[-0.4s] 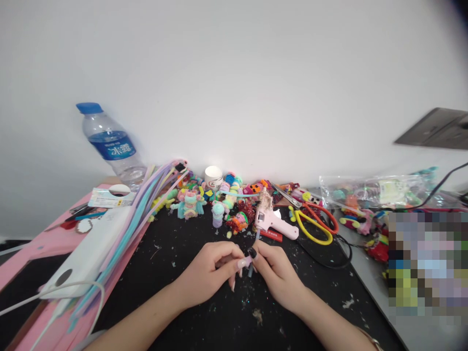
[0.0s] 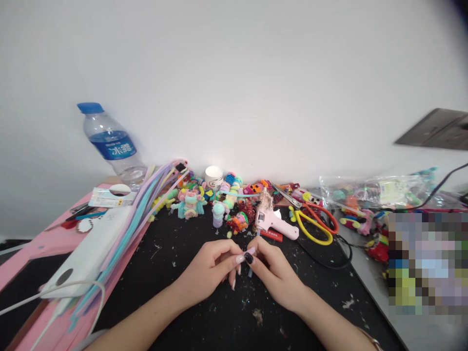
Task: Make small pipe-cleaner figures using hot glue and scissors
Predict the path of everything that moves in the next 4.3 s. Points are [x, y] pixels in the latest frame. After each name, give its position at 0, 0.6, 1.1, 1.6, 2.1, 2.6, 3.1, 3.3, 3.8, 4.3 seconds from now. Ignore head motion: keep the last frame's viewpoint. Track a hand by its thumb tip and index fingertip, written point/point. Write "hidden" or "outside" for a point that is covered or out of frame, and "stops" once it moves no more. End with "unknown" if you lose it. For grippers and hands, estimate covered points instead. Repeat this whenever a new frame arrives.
short folded pink pipe-cleaner piece: [249, 254] [248, 259] [250, 260] [247, 262] [246, 263] [245, 264] [247, 261] [246, 258] [238, 245] [229, 232]
left hand: [246, 255]/[242, 269] [248, 257]/[238, 275] [250, 259]/[241, 277] [246, 255]/[246, 274] [240, 260]/[246, 274] [239, 263]/[248, 276] [245, 261]/[245, 276] [244, 258]/[247, 267] [234, 244]/[240, 249] [225, 233]/[230, 237]
right hand: [249, 255]/[251, 264] [249, 259]/[247, 271] [246, 261]/[253, 274] [251, 255]/[257, 273] [250, 250]/[260, 270] [248, 252]/[257, 271] [251, 250]/[258, 271] [252, 251]/[259, 276] [284, 223]/[282, 220] [313, 223]/[317, 215]

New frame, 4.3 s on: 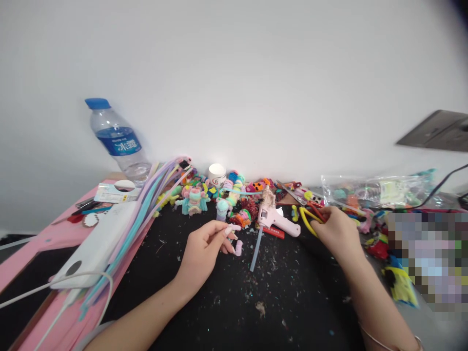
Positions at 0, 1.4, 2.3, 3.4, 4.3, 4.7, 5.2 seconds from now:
short folded pink pipe-cleaner piece: [233, 228] [225, 228] [225, 228] [235, 227] [245, 243] [248, 259] [249, 252]
scissors with yellow and red handles: [307, 211] [260, 245] [260, 245] [300, 207] [303, 215] stops
left hand: [229, 228]/[235, 233] [221, 226]/[226, 231] [221, 226]/[226, 230] [230, 227]/[235, 229] [243, 242]/[247, 246] [249, 255]/[245, 277] [248, 251]/[240, 266]
right hand: [315, 221]/[318, 213] [262, 253]/[272, 250] [262, 253]/[272, 252] [300, 216]/[306, 212] [253, 248]/[253, 249] [253, 250]/[255, 265] [258, 249]/[258, 265]

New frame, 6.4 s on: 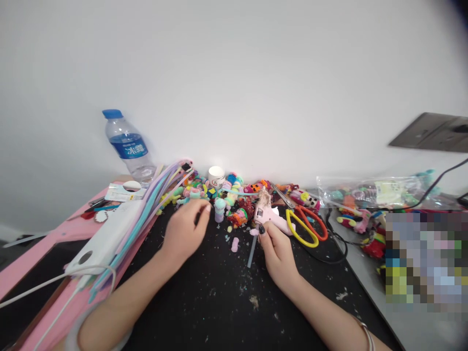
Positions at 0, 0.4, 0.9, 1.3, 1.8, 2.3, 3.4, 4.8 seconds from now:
short folded pink pipe-cleaner piece: [254, 232] [254, 231] [254, 232] [247, 238] [248, 260] [231, 223] [223, 212] [225, 215]
long pink pipe cleaner: hidden hidden [185, 225] [224, 259] [222, 284] [309, 265] [291, 271] [191, 278]
left hand: [207, 209]/[211, 210] [175, 202]/[173, 195] [195, 194]/[198, 193] [234, 236]/[241, 242] [246, 251]/[248, 263] [231, 224]/[235, 222] [224, 218]/[225, 218] [223, 219]/[224, 214]
right hand: [261, 231]/[266, 247] [261, 228]/[265, 244] [261, 230]/[262, 245] [254, 235]/[252, 247] [253, 240]/[245, 229] [268, 230]/[255, 225] [256, 234]/[252, 233] [276, 225]/[276, 205]

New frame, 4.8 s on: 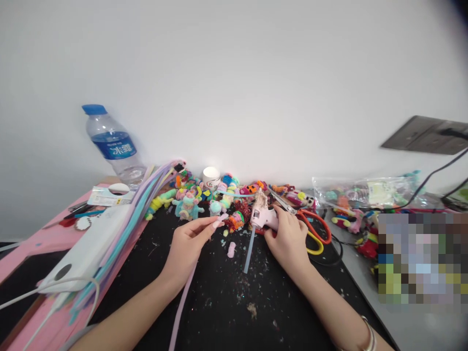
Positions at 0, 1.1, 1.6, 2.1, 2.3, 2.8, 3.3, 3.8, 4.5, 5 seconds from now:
short folded pink pipe-cleaner piece: [221, 219] [223, 222] [223, 222] [216, 216] [217, 218] [241, 255] [244, 271] [235, 233] [231, 230] [234, 236]
long pink pipe cleaner: [185, 291] [188, 289] [188, 290] [187, 282] [187, 282] [197, 291] [202, 296] [253, 280] [266, 284] [271, 286]
pink hot glue gun: [264, 214] [259, 239] [258, 238] [271, 223] [273, 213] stops
left hand: [219, 224]/[220, 218] [219, 227]/[221, 224] [219, 226]/[221, 223] [213, 220]/[214, 216] [214, 220]/[216, 216] [238, 254]/[236, 254] [244, 269]/[242, 269] [230, 236]/[232, 234] [228, 235]/[229, 234] [232, 238]/[229, 236]
right hand: [273, 227]/[273, 207] [253, 247]/[252, 243] [253, 247]/[254, 245] [266, 231]/[266, 220] [276, 224]/[279, 206] [254, 250]/[245, 235] [244, 256]/[240, 264] [272, 221]/[270, 230] [248, 240]/[238, 243] [245, 241]/[248, 248]

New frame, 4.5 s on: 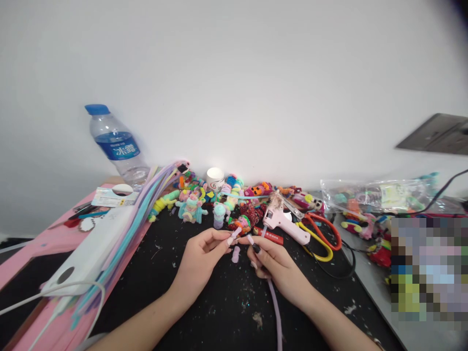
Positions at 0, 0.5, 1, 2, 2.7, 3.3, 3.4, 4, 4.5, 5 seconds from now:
short folded pink pipe-cleaner piece: [235, 234] [239, 240] [242, 244] [244, 247] stops
long pink pipe cleaner: [273, 294] [279, 297] [280, 299] [281, 300] [282, 303] stops
left hand: [233, 240]/[233, 238] [237, 243]/[233, 241] [238, 248]/[241, 246] [241, 250]/[234, 245] [238, 248]/[236, 243] [241, 251]/[235, 242] [240, 253]/[235, 243] [240, 250]/[234, 242] [241, 251]/[234, 240] [242, 253]/[239, 246]
right hand: [254, 246]/[243, 248] [251, 247]/[253, 254] [249, 249]/[254, 257] [247, 252]/[254, 262] [246, 255]/[254, 266] [247, 256]/[254, 265] [247, 255]/[255, 265] [248, 252]/[258, 264] [248, 255]/[260, 267] [247, 259]/[260, 269]

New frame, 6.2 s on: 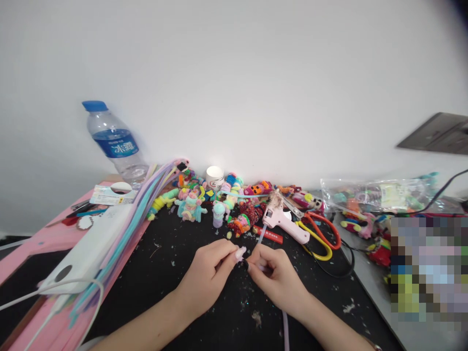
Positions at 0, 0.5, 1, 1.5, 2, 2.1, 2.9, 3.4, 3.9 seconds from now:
short folded pink pipe-cleaner piece: [241, 253] [239, 253] [242, 250] [242, 252] [242, 280] [239, 258] [238, 264] [242, 254] [242, 265]
long pink pipe cleaner: [284, 314] [282, 308] [281, 306] [279, 305] [283, 304] [284, 301] [288, 314] [289, 311] [292, 311]
left hand: [238, 251]/[236, 269] [238, 245]/[233, 268] [236, 242]/[239, 267] [242, 250]/[234, 267] [242, 273]/[232, 287] [239, 251]/[234, 275] [241, 252]/[234, 271] [237, 243]/[237, 268] [241, 254]/[241, 274]
right hand: [248, 264]/[255, 275] [246, 260]/[252, 271] [248, 255]/[254, 268] [245, 257]/[246, 267] [245, 266]/[252, 271] [249, 256]/[255, 263] [250, 259]/[250, 266] [255, 253]/[252, 258] [251, 258]/[247, 263]

